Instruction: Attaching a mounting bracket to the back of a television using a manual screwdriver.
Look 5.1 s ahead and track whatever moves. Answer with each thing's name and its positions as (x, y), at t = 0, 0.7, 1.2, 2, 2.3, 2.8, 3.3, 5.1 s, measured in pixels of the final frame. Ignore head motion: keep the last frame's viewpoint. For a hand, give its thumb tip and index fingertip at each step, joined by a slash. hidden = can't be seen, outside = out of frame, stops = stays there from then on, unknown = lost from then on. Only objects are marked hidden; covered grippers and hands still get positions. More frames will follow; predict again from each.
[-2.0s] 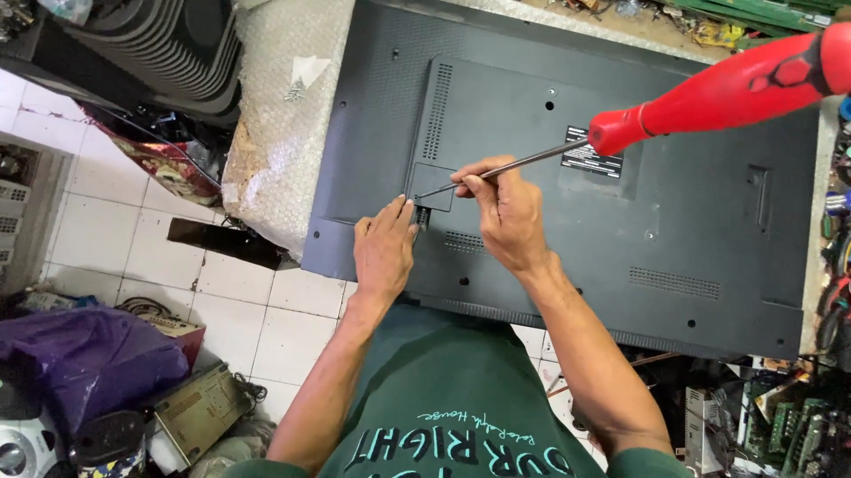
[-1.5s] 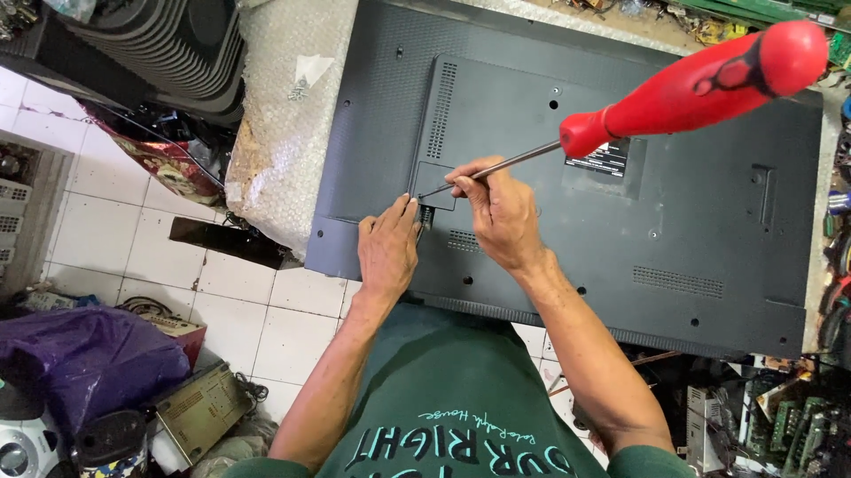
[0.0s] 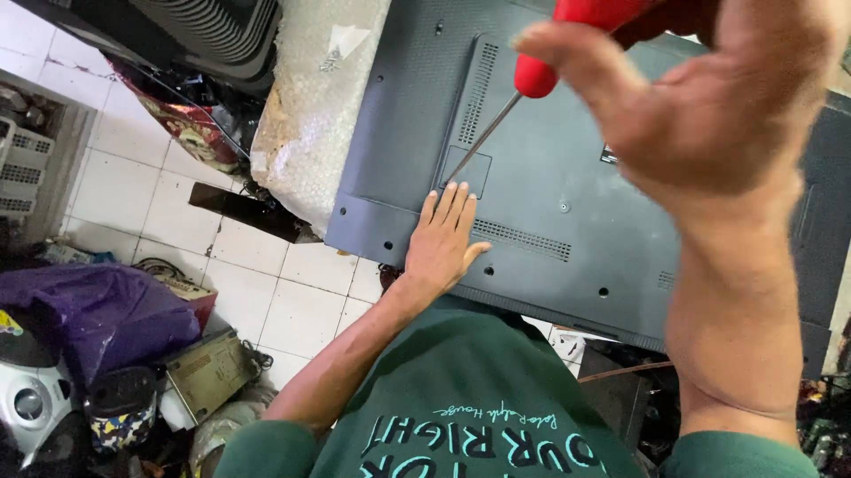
long red-handled screwdriver: (536, 74) (542, 86) (561, 109) (554, 64) outside outside outside (547, 51)
left hand: (490, 244)/(473, 196) (510, 256)/(486, 198) (506, 251)/(497, 197) (495, 255)/(484, 202) (498, 255)/(484, 200) (475, 240)/(473, 207) (491, 139)/(493, 150) unknown
right hand: (518, 16)/outside (523, 45)/outside outside outside/(570, 4) outside outside outside outside

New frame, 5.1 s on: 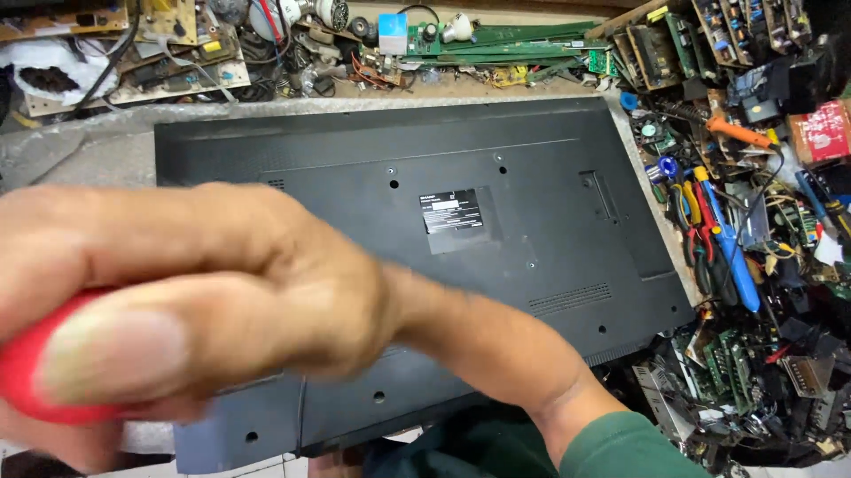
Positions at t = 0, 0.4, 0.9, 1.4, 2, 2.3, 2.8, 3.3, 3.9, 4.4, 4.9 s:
long red-handled screwdriver: (47, 372) (107, 315) (59, 396) (22, 457) (245, 294) (271, 316) (206, 310) (383, 247) (568, 171) stops
black metal mounting bracket: hidden hidden hidden hidden (452, 257) (468, 243) (464, 228) (464, 228) (479, 217) (464, 223) (469, 217)
right hand: (172, 240)/(96, 219) (151, 324)/(57, 284) unknown

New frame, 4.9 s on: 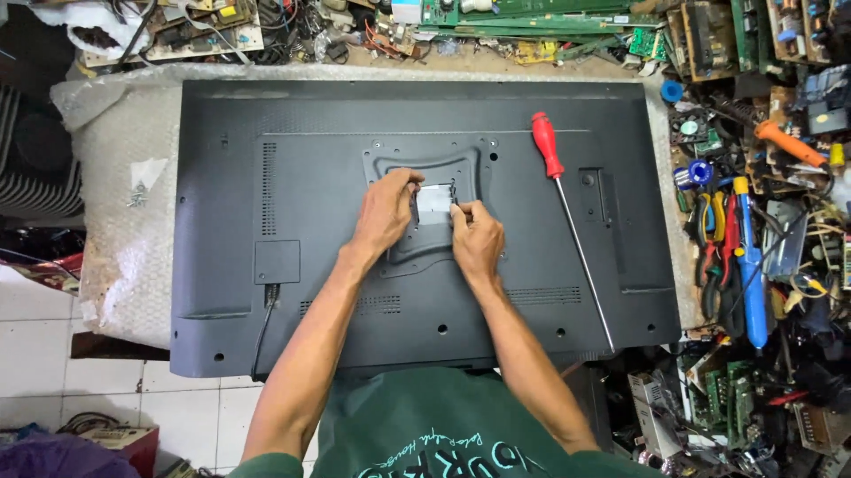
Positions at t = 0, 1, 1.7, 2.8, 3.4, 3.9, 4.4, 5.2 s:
silver mounting screw: hidden hidden (116, 204) (443, 282) (523, 258) (512, 258) (509, 255) (505, 250)
left hand: (410, 185)/(422, 182) (109, 224)/(113, 207) (122, 213)/(124, 203) (439, 284)/(443, 285) (458, 228)/(451, 183) (432, 229)/(433, 178) (437, 217)/(438, 177) (436, 218)/(437, 177)
right hand: (455, 207)/(456, 212) (580, 247)/(591, 242) (581, 249)/(591, 242) (447, 284)/(445, 281) (524, 259)/(525, 258) (515, 260)/(515, 259) (513, 258)/(511, 257) (509, 257)/(507, 263)

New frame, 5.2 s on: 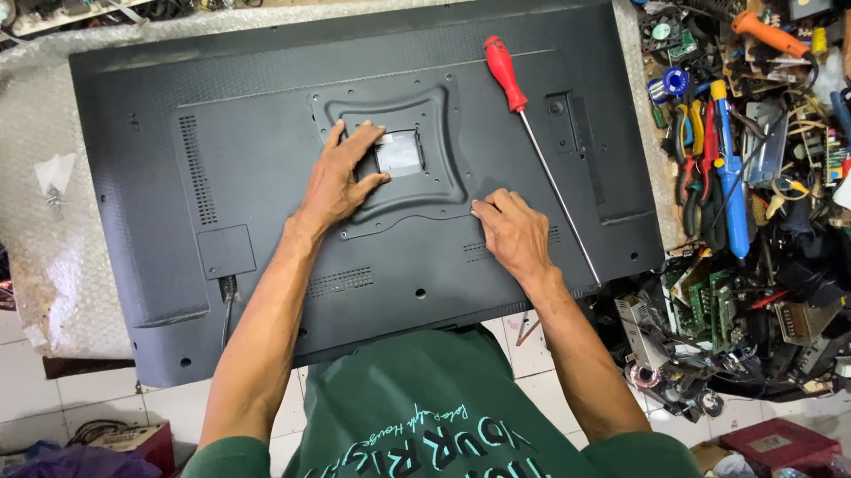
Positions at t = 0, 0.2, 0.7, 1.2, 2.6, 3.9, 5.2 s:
long red-handled screwdriver: (517, 102) (517, 102) (517, 102) (517, 102) (591, 48) (690, 143) (627, 142)
silver mounting screw: (473, 202) (472, 203) (472, 201) (472, 206) (474, 210) (474, 208) (476, 222)
left hand: (392, 178)/(385, 131) (391, 178)/(385, 132) (390, 178)/(385, 132) (390, 179)/(385, 132) (479, 220)/(469, 203) (475, 211)/(471, 210) (381, 179)/(353, 112)
right hand: (478, 209)/(477, 215) (479, 209)/(475, 215) (479, 209)/(475, 213) (476, 209)/(474, 212) (580, 156)/(578, 161) (556, 184)/(543, 184) (525, 184)/(526, 175)

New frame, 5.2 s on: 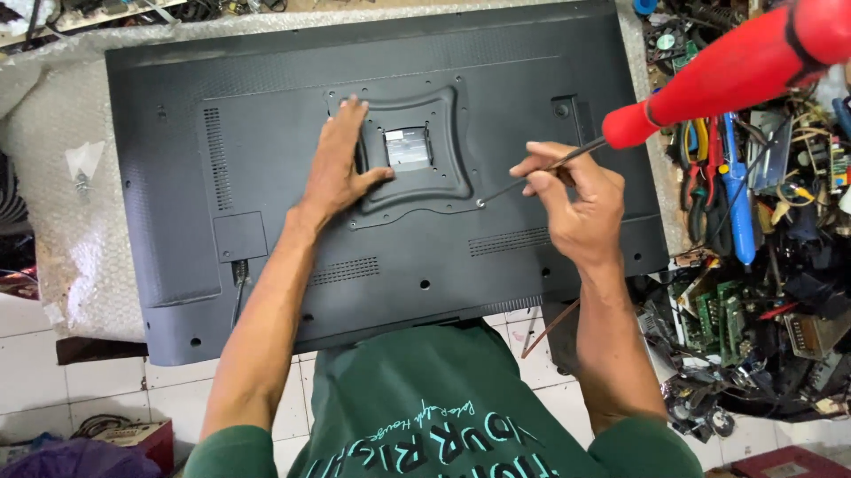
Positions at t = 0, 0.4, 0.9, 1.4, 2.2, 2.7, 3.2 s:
long red-handled screwdriver: (626, 127) (620, 129) (637, 135) (639, 140) (647, 126) (643, 124) (638, 121)
left hand: (392, 171)/(367, 104) (398, 173)/(389, 123) stops
right hand: (528, 166)/(529, 157) (534, 159)/(533, 156) (533, 160)/(538, 153) (533, 160)/(540, 159) (553, 152)/(550, 139) stops

